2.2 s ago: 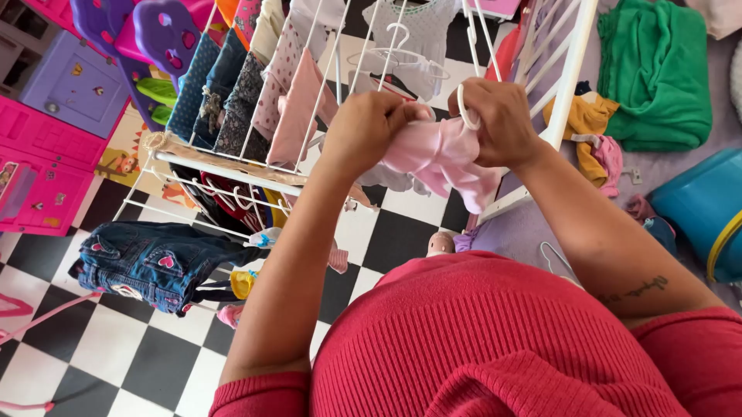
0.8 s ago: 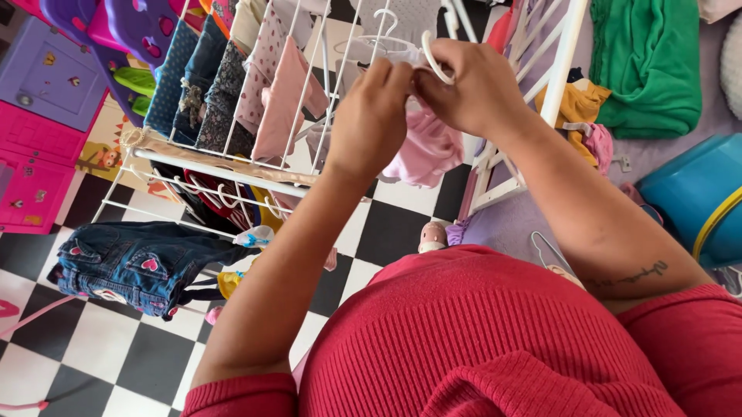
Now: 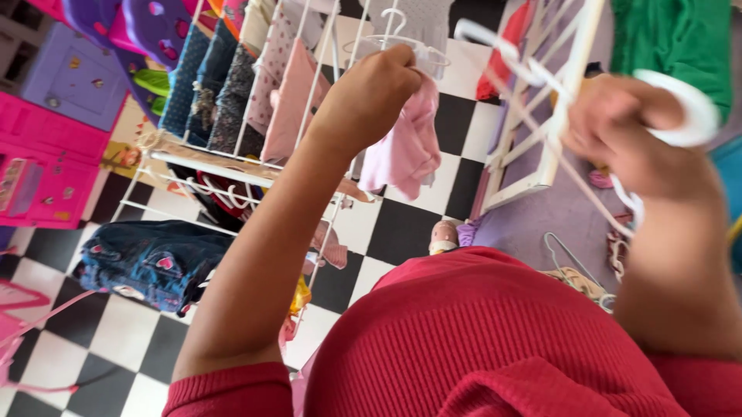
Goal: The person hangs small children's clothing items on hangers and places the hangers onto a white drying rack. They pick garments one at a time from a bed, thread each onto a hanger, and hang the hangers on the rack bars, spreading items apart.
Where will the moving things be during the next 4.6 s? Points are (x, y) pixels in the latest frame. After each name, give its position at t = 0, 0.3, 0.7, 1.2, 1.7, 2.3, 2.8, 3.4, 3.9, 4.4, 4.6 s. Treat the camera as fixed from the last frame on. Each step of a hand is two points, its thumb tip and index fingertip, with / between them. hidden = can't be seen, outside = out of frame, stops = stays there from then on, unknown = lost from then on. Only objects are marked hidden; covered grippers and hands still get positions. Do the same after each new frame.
light pink baby garment: (406, 141) (404, 127) (479, 90) (443, 121) (429, 122) (434, 127) (463, 120) (477, 133) (457, 107) (446, 129) (445, 117)
white plastic hanger: (574, 116) (515, 159) (531, 110) (542, 100) (519, 92) (431, 82) (453, 89) (466, 94) (452, 84) (433, 81) (438, 84)
left hand: (398, 88)/(406, 90) (403, 75)/(427, 55) (459, 77)/(475, 56) (459, 56)/(482, 40) (439, 62)/(452, 41) (371, 90)/(379, 77) (391, 110)/(398, 97) (423, 130)/(425, 113) (411, 118)/(417, 99) (396, 117)/(399, 97) (399, 119)/(400, 99)
right hand: (599, 120)/(591, 138) (544, 143)/(540, 176) (521, 55)/(494, 84) (579, 52)/(544, 77) (463, 149)/(442, 129) (507, 116)/(504, 75) (536, 76)/(542, 55) (535, 80)/(538, 57) (499, 70)/(505, 60) (479, 70)/(482, 60) (478, 104)/(475, 71)

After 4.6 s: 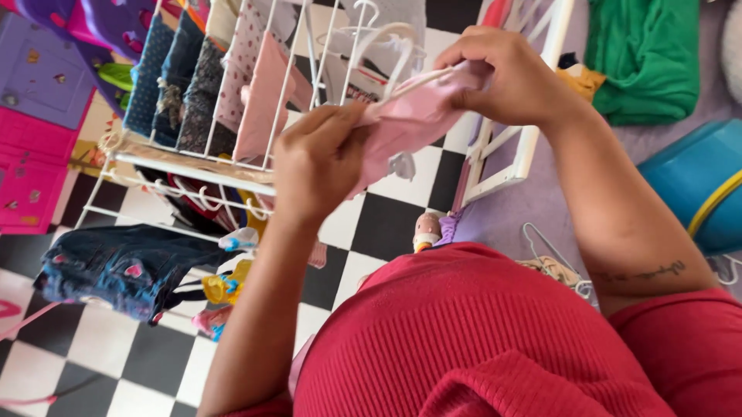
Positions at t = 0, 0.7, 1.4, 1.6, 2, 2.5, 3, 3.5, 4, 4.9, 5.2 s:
light pink baby garment: (412, 118) (418, 141) (389, 134) (375, 153) (340, 140) (366, 141) (338, 148) (396, 245) (291, 237) (271, 221) (335, 202)
white plastic hanger: (403, 85) (404, 99) (368, 98) (350, 114) (350, 77) (363, 91) (334, 107) (409, 212) (290, 217) (289, 211) hidden
left hand: (364, 122)/(363, 102) (357, 120)/(366, 103) (339, 139)/(331, 113) (328, 155)/(321, 128) (222, 175)/(224, 161) (287, 131)/(279, 120) (264, 153)/(261, 125) (358, 234)/(362, 220) (260, 209)/(259, 197) (259, 211)/(255, 197) (359, 212)/(355, 198)
right hand: (446, 103)/(442, 70) (460, 107)/(457, 96) (448, 85)/(444, 73) (446, 87)/(432, 81) (474, 43)/(470, 49) (450, 65)/(452, 64) (414, 94)/(415, 81) (439, 210)/(428, 208) (338, 235)/(339, 241) (305, 221)/(305, 219) (369, 242)/(363, 232)

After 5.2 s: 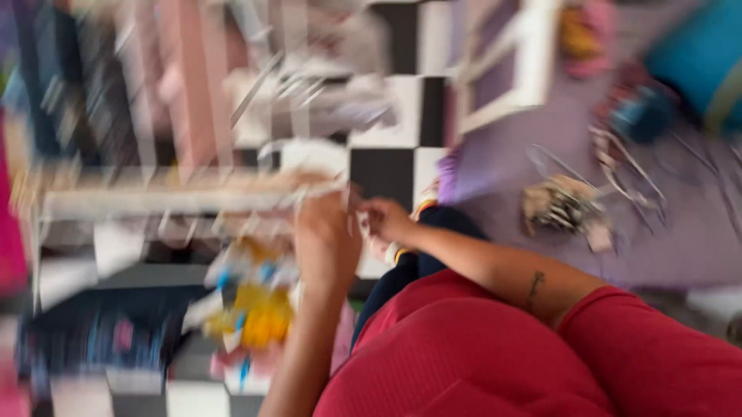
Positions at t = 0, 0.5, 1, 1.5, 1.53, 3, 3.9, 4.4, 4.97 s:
light pink baby garment: (323, 213) (445, 140) hidden hidden hidden hidden hidden hidden hidden
zebra-print garment: (562, 211) (624, 187) (680, 178) outside outside outside outside outside outside
white plastic hanger: (626, 171) (626, 171) (626, 171) (626, 171) (626, 171) (626, 171) (663, 160) outside outside
left hand: (356, 217)/(347, 201) (557, 184)/(560, 175) (602, 185)/(598, 181) (663, 137)/(653, 149) (661, 139)/(649, 150) (613, 149)/(622, 144) (629, 111)/(644, 100) (708, 89)/(705, 83) outside
right hand: (368, 223)/(358, 214) (539, 217)/(543, 209) (614, 228)/(615, 222) (634, 214)/(630, 195) (630, 212)/(628, 197) (605, 183)/(604, 173) (650, 170)/(639, 170) outside outside

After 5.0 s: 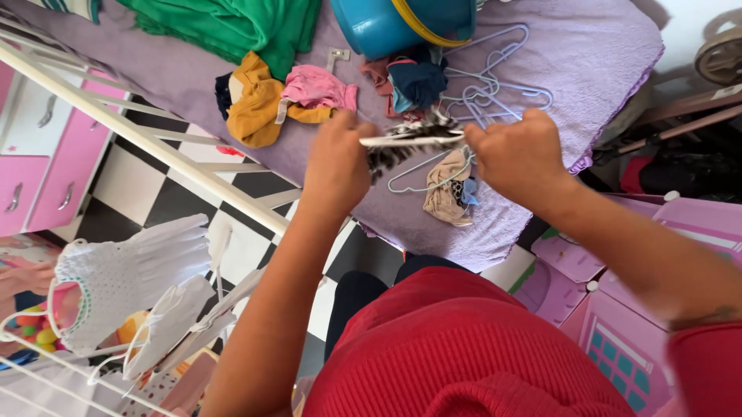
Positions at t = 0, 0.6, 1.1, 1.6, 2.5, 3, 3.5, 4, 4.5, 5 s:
zebra-print garment: (406, 141) (385, 160) (386, 125) (420, 141) (405, 161) (231, 348) outside outside outside outside
white plastic hanger: (423, 139) (410, 131) (401, 140) (424, 135) (386, 123) (223, 336) outside outside outside outside
left hand: (369, 151)/(383, 135) (367, 128)/(370, 131) (360, 104)/(360, 110) (407, 122)/(400, 121) (294, 150)/(294, 148) outside outside outside outside outside
right hand: (481, 149)/(476, 135) (453, 149)/(454, 140) (460, 153)/(460, 139) (461, 165)/(468, 169) (474, 117)/(470, 99) (303, 256)/(289, 224) outside outside outside outside/(267, 416)

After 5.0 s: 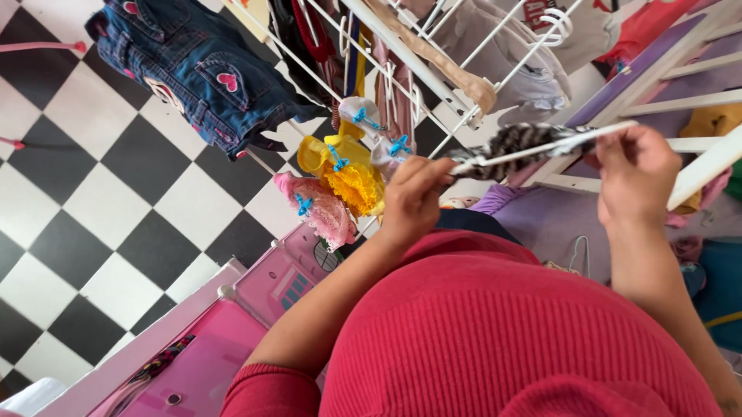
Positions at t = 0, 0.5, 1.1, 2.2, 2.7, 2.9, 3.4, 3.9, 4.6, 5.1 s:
zebra-print garment: (522, 151) (507, 148) (530, 160) (570, 144) (566, 147) (563, 157) (547, 154) (545, 159) (578, 145) (580, 169)
white plastic hanger: (545, 148) (531, 153) (536, 155) (561, 140) (565, 151) (566, 159) (553, 160) (556, 147) (600, 117) (584, 145)
small white garment on hanger: (522, 79) (522, 79) (522, 79) (522, 79) (522, 79) (514, 35) (482, 97) (509, 72) stops
plain white top on hanger: (504, 49) (504, 49) (504, 49) (487, 46) (526, 31) stops
left hand: (436, 179)/(451, 163) (424, 190)/(436, 179) (436, 187)/(452, 175) (479, 166)/(484, 152) (482, 180)/(489, 168) (486, 186)/(490, 172) (472, 188)/(477, 176) (467, 172)/(470, 161) (478, 155)/(470, 128) (244, 168)/(272, 167)
right hand: (604, 135)/(611, 133) (615, 116)/(630, 121) (611, 144)/(623, 136) (538, 55)/(535, 45) (590, 20)/(599, 6) (534, 60)/(534, 49) (526, 82)/(515, 66) (651, 166)/(626, 144) (670, 126)/(666, 115) (664, 156)/(651, 144)

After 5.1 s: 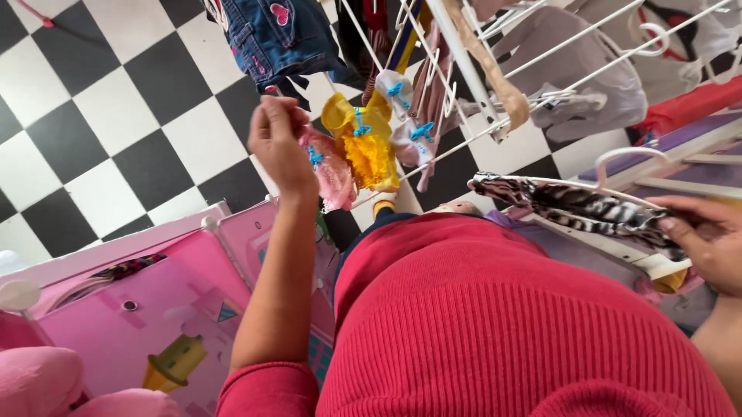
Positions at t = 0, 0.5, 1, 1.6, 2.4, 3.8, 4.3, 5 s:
zebra-print garment: (580, 211) (524, 219) (597, 217) outside hidden outside outside outside
white plastic hanger: (591, 189) (539, 205) (625, 208) outside hidden outside outside outside
left hand: (267, 99)/(293, 107) (437, 164)/(434, 165) (522, 180)/(522, 175) (704, 136)/(704, 132) outside outside outside outside
right hand: (661, 221)/(653, 206) (577, 236)/(564, 230) (640, 248)/(637, 234) outside unknown

